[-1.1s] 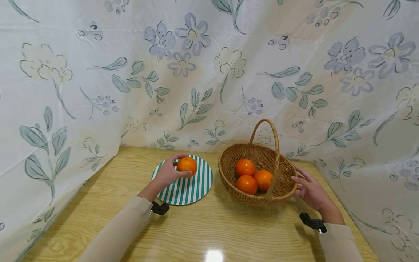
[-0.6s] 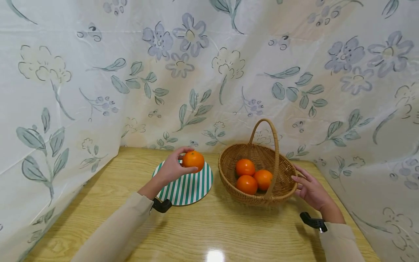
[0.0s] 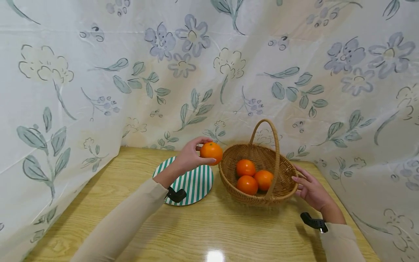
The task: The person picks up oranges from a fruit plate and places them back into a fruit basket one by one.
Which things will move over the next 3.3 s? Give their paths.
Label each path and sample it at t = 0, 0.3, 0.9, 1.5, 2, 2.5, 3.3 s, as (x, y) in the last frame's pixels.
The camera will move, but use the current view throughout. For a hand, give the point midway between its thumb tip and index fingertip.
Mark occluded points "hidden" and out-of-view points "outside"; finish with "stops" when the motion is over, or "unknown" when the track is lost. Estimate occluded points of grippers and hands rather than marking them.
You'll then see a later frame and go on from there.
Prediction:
round orange fruit: (211, 154) (222, 153) (238, 153) (251, 151) (255, 152) (260, 157) (265, 165)
left hand: (216, 151) (226, 151) (243, 149) (256, 147) (259, 149) (265, 156) (265, 161)

